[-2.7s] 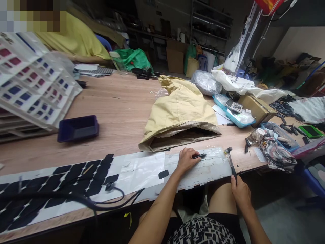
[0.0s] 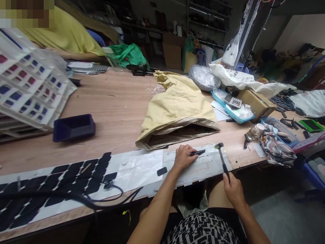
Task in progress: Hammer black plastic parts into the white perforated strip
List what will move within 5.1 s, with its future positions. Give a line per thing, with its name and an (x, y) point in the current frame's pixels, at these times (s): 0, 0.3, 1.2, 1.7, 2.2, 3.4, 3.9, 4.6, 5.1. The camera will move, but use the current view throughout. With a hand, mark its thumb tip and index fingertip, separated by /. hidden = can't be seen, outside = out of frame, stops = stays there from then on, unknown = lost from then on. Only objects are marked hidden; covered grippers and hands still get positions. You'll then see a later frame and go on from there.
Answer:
small hammer with black handle: (223, 163) (212, 164) (227, 162) (231, 162) (232, 163) (231, 163) (230, 164) (212, 165) (218, 163)
black plastic clip: (198, 153) (197, 153) (198, 153) (199, 185) hidden hidden hidden hidden hidden
left hand: (197, 155)/(198, 152) (197, 155)/(198, 152) (197, 155)/(198, 152) (195, 186)/(199, 182) (186, 148)/(186, 145) (196, 157)/(197, 153) stops
right hand: (224, 174)/(224, 179) (215, 176)/(217, 179) (228, 173)/(229, 177) (231, 173)/(232, 177) (232, 173)/(231, 177) (231, 173)/(231, 177) (229, 174)/(228, 179) (215, 177)/(217, 179) (221, 175)/(222, 177)

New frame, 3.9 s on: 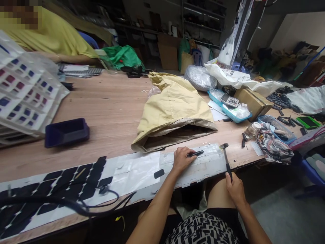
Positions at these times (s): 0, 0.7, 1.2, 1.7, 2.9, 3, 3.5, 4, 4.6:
small hammer with black handle: (227, 163) (210, 164) (216, 163) (230, 161) stops
black plastic clip: (196, 154) (195, 153) (196, 154) (198, 175) hidden hidden hidden hidden hidden
left hand: (195, 156)/(195, 153) (195, 155)/(196, 153) (195, 156)/(196, 152) (195, 177)/(197, 173) unknown
right hand: (227, 173)/(226, 178) (213, 176)/(215, 179) (219, 174)/(220, 176) (230, 173)/(231, 177) stops

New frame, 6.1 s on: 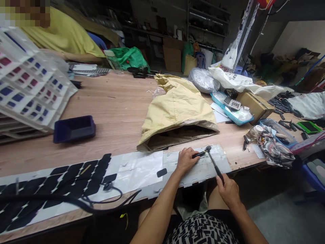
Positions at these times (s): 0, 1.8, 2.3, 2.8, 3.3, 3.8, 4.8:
small hammer with black handle: (215, 165) (230, 163) (230, 163) (212, 165) (207, 167) (231, 162) (232, 163)
black plastic clip: hidden (171, 141) (197, 155) (195, 155) (195, 154) (197, 155) hidden
left hand: (199, 156)/(200, 154) (172, 144)/(170, 144) (195, 157)/(195, 154) (196, 157)/(196, 155) (195, 157)/(197, 155) (196, 157)/(196, 155) (171, 129)/(162, 132)
right hand: (219, 177)/(220, 179) (230, 174)/(230, 178) (231, 173)/(230, 178) (215, 178)/(216, 180) (211, 178)/(214, 181) (232, 172)/(233, 178) (233, 173)/(232, 176)

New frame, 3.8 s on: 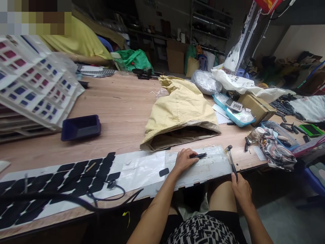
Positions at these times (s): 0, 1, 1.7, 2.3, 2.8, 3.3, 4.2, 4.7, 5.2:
small hammer with black handle: (233, 164) (233, 164) (233, 165) (213, 167) (208, 168) (232, 164) stops
left hand: (197, 158)/(198, 156) (173, 130)/(164, 133) (197, 158)/(196, 156) (197, 157)/(197, 154) (197, 157)/(197, 154) (197, 156)/(197, 154) (180, 141)/(177, 139) unknown
right hand: (233, 174)/(234, 179) (234, 175)/(233, 178) (233, 175)/(233, 179) (216, 180)/(217, 182) (212, 179)/(214, 182) (233, 175)/(234, 179) stops

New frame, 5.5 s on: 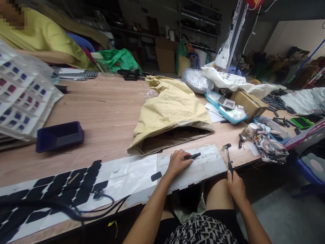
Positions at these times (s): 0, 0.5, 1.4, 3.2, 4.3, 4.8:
small hammer with black handle: (230, 162) (210, 165) (219, 160) (226, 162) (213, 164) (206, 165)
left hand: (191, 159)/(192, 156) (192, 158)/(192, 154) (191, 158)/(192, 155) (172, 135)/(168, 139) (191, 157)/(191, 155) (191, 157)/(191, 155)
right hand: (230, 172)/(230, 176) (213, 177)/(214, 179) (221, 172)/(222, 176) (227, 173)/(227, 177) (216, 176)/(216, 179) (209, 176)/(212, 180)

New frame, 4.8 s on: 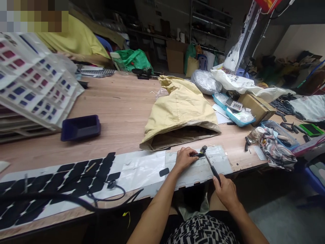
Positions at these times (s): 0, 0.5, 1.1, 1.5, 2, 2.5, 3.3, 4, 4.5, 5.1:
small hammer with black handle: (212, 165) (217, 164) (229, 164) (229, 163) (229, 164) (229, 164) (228, 165) (215, 165) (212, 166) (216, 165)
black plastic clip: (197, 155) (198, 154) (197, 189) hidden hidden hidden hidden hidden hidden hidden
left hand: (197, 157)/(197, 155) (197, 157)/(197, 155) (196, 191)/(198, 187) (198, 179)/(196, 174) unknown
right hand: (214, 177)/(216, 181) (220, 176)/(221, 180) (230, 174)/(230, 178) (229, 174)/(230, 178) (230, 174)/(229, 178) (230, 174)/(229, 178) (228, 175)/(228, 179) (218, 177)/(218, 180) (216, 178)/(217, 181) (219, 175)/(221, 179)

